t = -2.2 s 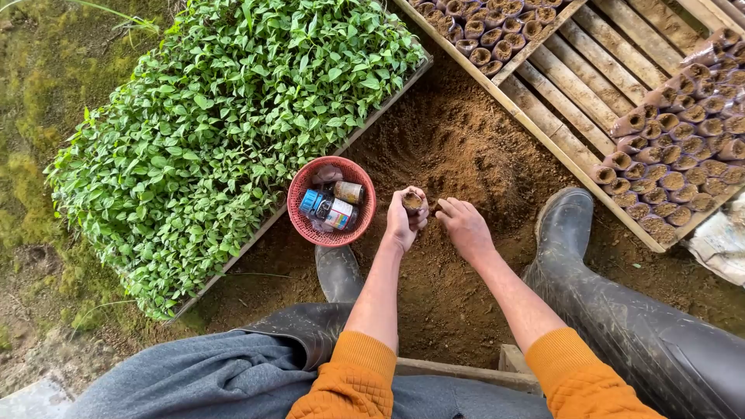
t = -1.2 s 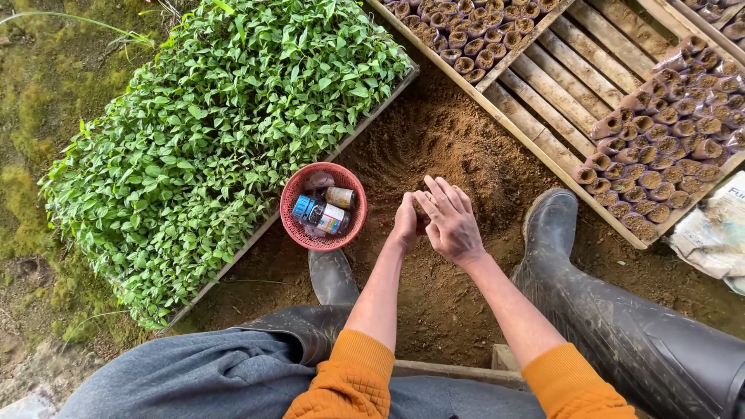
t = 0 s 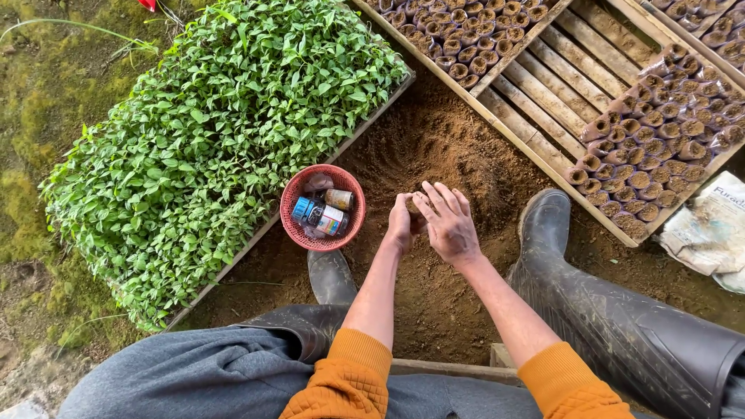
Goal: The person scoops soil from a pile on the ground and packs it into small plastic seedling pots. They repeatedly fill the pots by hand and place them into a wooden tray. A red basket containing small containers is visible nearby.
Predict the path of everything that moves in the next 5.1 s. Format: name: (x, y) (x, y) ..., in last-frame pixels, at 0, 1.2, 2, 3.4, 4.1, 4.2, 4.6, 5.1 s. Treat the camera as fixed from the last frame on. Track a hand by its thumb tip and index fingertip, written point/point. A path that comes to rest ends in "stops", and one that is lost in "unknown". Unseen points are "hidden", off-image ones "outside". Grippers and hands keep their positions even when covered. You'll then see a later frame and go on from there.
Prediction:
small plastic seedling pot: (416, 208) (412, 207) (420, 213) (592, 141) (593, 145) (592, 145) (584, 148) (569, 153)
left hand: (411, 195)/(423, 205) (410, 195)/(425, 202) (402, 198)/(427, 205) (462, 247)/(431, 204) (462, 250)/(432, 204) unknown
right hand: (434, 213)/(414, 197) (430, 214)/(411, 198) (416, 228)/(413, 209) (569, 156)/(574, 143) (574, 156)/(587, 150) (576, 154)/(588, 150) (581, 146)/(582, 146) (420, 253)/(400, 222)

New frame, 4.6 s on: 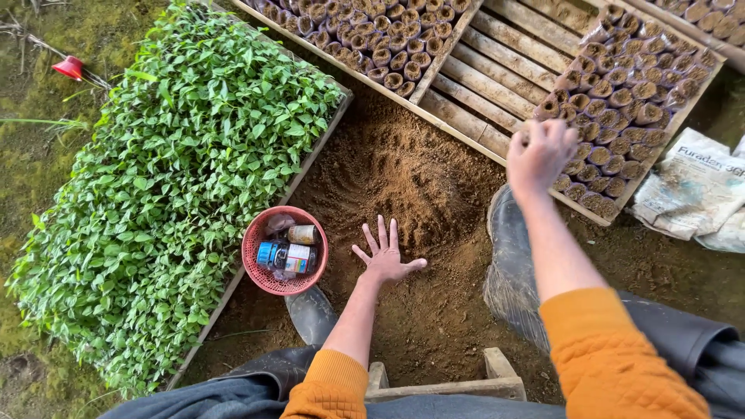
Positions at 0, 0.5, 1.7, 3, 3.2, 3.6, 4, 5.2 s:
small clear plastic seedling pot: hidden hidden hidden hidden (271, 266) (307, 236) (356, 209) (375, 210)
left hand: (430, 263)/(392, 221) (331, 236)/(367, 221) (278, 281)/(265, 274) (255, 270)/(254, 275) (263, 262)/(265, 267) (293, 231)/(302, 241) (345, 210)/(348, 218) (369, 218)/(348, 197)
right hand: (526, 131)/(526, 131) (385, 273)/(355, 250) (359, 257)/(344, 239) (280, 275)/(272, 252) (275, 262)/(273, 256) (316, 227)/(314, 229) (377, 198)/(367, 208) (379, 224)/(379, 215)

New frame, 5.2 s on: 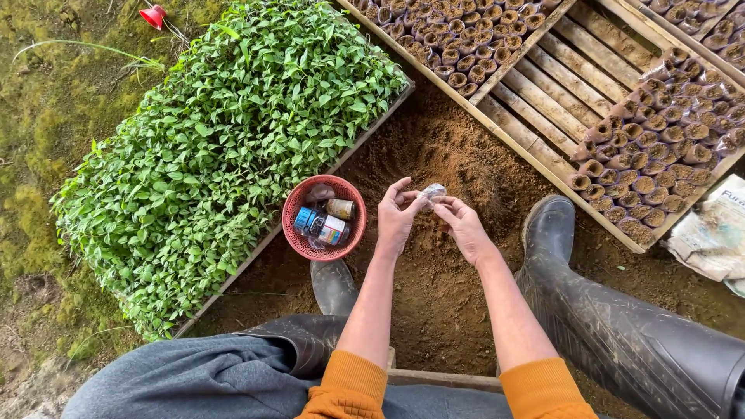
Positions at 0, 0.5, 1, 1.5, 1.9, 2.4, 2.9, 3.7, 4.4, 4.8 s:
small clear plastic seedling pot: (432, 194) (431, 206) (440, 215) (439, 202) (438, 197) (433, 205) stops
left hand: (426, 199)/(408, 177) (396, 180)/(413, 177) (439, 212)/(428, 185) (434, 199)/(419, 180) (411, 182)/(405, 170) (436, 198)/(420, 177) (428, 204)/(418, 184) stops
right hand: (433, 207)/(433, 200) (434, 203)/(432, 209) (445, 209)/(445, 216) (441, 202)/(448, 195) (446, 200)/(450, 196) (441, 204)/(443, 203) (435, 208)/(442, 197) (433, 207)/(431, 206) stops

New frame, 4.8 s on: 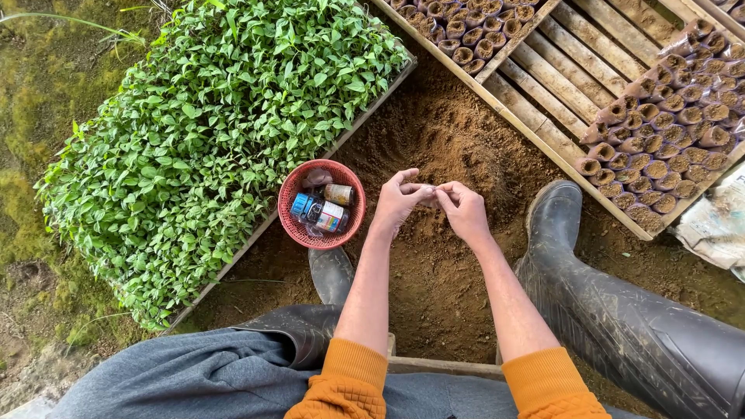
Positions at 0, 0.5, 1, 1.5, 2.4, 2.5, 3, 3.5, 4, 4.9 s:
left hand: (433, 191)/(418, 171) (431, 190)/(422, 174) (434, 197)/(418, 171) (452, 259)/(431, 257) (456, 237)/(441, 232) (451, 240)/(434, 231) (435, 249)/(423, 243) (448, 246)/(437, 234) (463, 263)/(438, 263) (444, 260)/(418, 249)
right hand: (435, 192)/(431, 193) (434, 195)/(441, 177) (424, 223)/(442, 176) (450, 204)/(450, 185) (484, 209)/(485, 198) (467, 234)/(477, 220) (459, 212)/(460, 203) (446, 199)/(444, 192) (401, 190)/(397, 175) (421, 222)/(415, 212)

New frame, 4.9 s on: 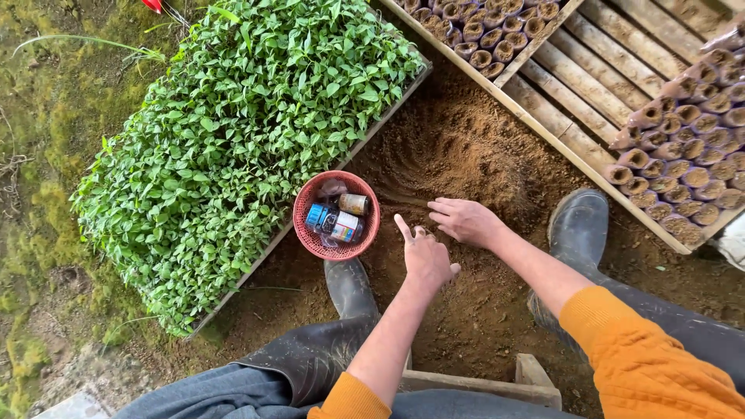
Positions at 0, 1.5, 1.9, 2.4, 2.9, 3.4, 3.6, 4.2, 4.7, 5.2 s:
left hand: (459, 269)/(431, 256) (452, 240)/(437, 219) (456, 253)/(434, 242) (450, 243)/(430, 237) (453, 247)/(434, 241) (456, 249)/(435, 241) (456, 248)/(435, 239) (447, 251)/(428, 240) (458, 238)/(435, 225) (427, 237)/(428, 235)
right hand: (436, 227)/(430, 216) (427, 212)/(420, 208) (423, 184)/(420, 170) (429, 187)/(428, 188) (435, 173)/(438, 178) (434, 178)/(451, 189) (433, 176)/(455, 198) (436, 208)/(427, 197) (455, 199)/(436, 189) (446, 208)/(438, 204)

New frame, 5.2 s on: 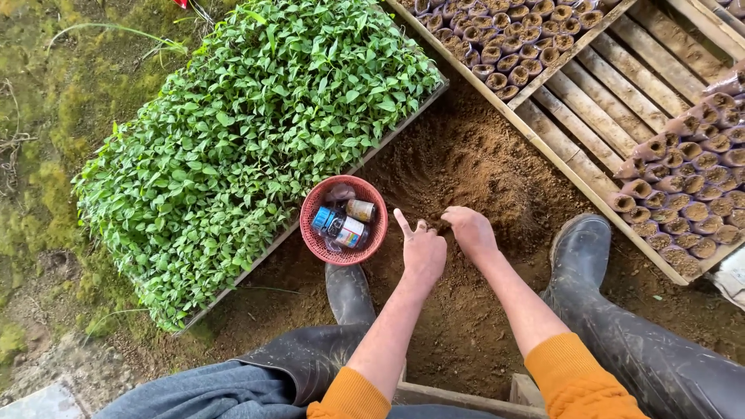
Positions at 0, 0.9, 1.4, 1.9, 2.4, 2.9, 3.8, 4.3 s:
small clear plastic seedling pot: (435, 229) (444, 223) (449, 220) (451, 222) (452, 224) (454, 226) (441, 226) (438, 225)
left hand: (435, 250)/(436, 249) (433, 246)/(431, 248) (455, 238)/(457, 228) (441, 249)/(436, 250) (427, 251)/(424, 252) (453, 248)/(453, 242) (427, 215)/(435, 223) (431, 210)/(447, 218)
right hand: (452, 224)/(445, 219) (445, 242)/(442, 213) (456, 218)/(448, 203) (465, 219)/(446, 210) (442, 235)/(437, 225) (474, 233)/(452, 225) (459, 228)/(457, 226) (461, 224)/(452, 216)

